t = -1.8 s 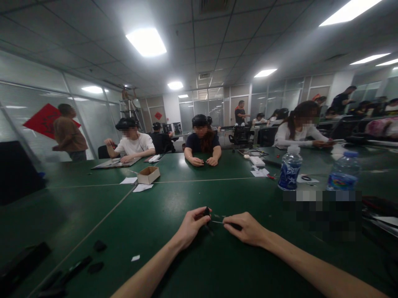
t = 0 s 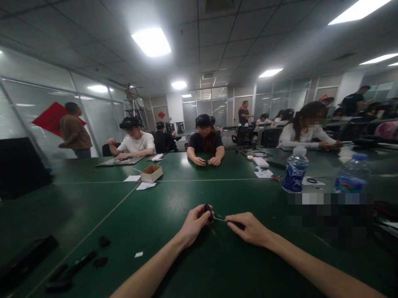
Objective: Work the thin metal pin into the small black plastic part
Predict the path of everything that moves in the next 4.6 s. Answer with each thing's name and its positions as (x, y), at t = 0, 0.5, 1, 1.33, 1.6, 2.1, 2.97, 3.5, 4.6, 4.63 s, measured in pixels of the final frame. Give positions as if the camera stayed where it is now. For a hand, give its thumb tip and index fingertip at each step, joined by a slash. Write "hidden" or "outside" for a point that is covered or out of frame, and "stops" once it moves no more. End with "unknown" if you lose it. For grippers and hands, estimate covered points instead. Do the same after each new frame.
left hand: (211, 212)/(213, 207) (213, 215)/(216, 211) (213, 214)/(214, 209) (213, 215)/(214, 208) (211, 213)/(212, 208) (212, 215)/(214, 209) (214, 217)/(217, 212) (216, 218)/(217, 215) (214, 215)/(214, 210) (214, 215)/(215, 210)

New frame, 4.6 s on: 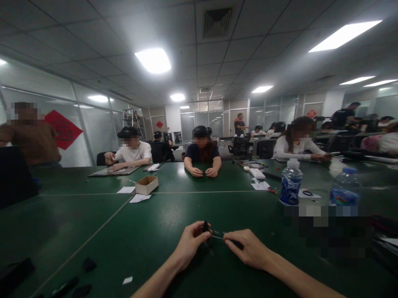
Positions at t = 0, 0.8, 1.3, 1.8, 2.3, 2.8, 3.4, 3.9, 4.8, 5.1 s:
thin metal pin tool with black handle: (226, 240) (228, 240) (228, 238) (227, 242) (227, 240) (227, 239) (227, 238) (226, 239) (228, 239) (229, 230)
right hand: (226, 242)/(223, 246) (227, 241)/(223, 242) (227, 241)/(223, 242) (228, 244)/(223, 241) (227, 241)/(224, 243) (227, 242)/(224, 244) (227, 240)/(223, 240) (226, 241)/(223, 244) (227, 241)/(223, 243) (230, 233)/(224, 234)

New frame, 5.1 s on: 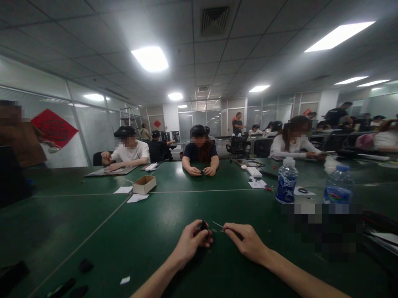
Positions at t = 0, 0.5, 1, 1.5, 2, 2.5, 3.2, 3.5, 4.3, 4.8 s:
thin metal pin tool with black handle: (226, 228) (224, 233) stops
left hand: (210, 231)/(209, 228) (210, 229)/(209, 226) (203, 222)/(209, 225) (207, 233)/(207, 222) (208, 231)/(206, 221) (209, 234)/(208, 227) (208, 232)/(207, 229) (207, 232)/(205, 226) (202, 224)/(202, 218) (203, 227)/(204, 220)
right hand: (227, 231)/(222, 232) (224, 236)/(220, 237) stops

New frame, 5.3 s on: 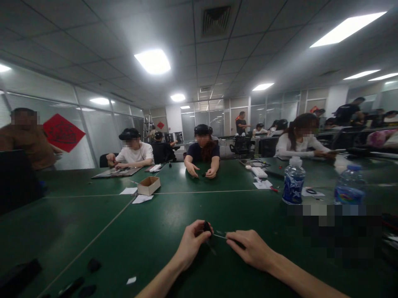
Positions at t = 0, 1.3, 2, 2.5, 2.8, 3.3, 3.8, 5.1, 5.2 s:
left hand: (212, 234)/(213, 227) (207, 226)/(207, 218) (212, 233)/(213, 224) (214, 235)/(215, 231) stops

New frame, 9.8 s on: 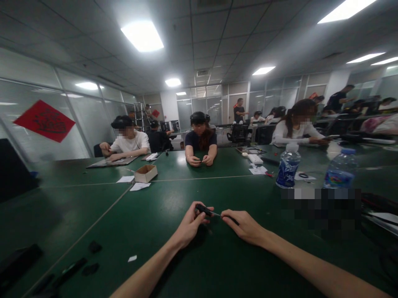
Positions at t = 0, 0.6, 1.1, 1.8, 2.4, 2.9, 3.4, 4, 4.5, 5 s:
thin metal pin tool with black handle: (224, 217) (224, 216) (223, 220) (222, 215) (225, 210) (227, 206) (224, 214) stops
left hand: (207, 211)/(206, 208) (207, 211)/(207, 208) (204, 208)/(208, 207) (205, 210)/(210, 210) (204, 209)/(206, 205) (203, 208)/(204, 206) (200, 204)/(205, 208) (204, 213)/(205, 207) (204, 207)/(202, 210) (204, 207)/(206, 207)

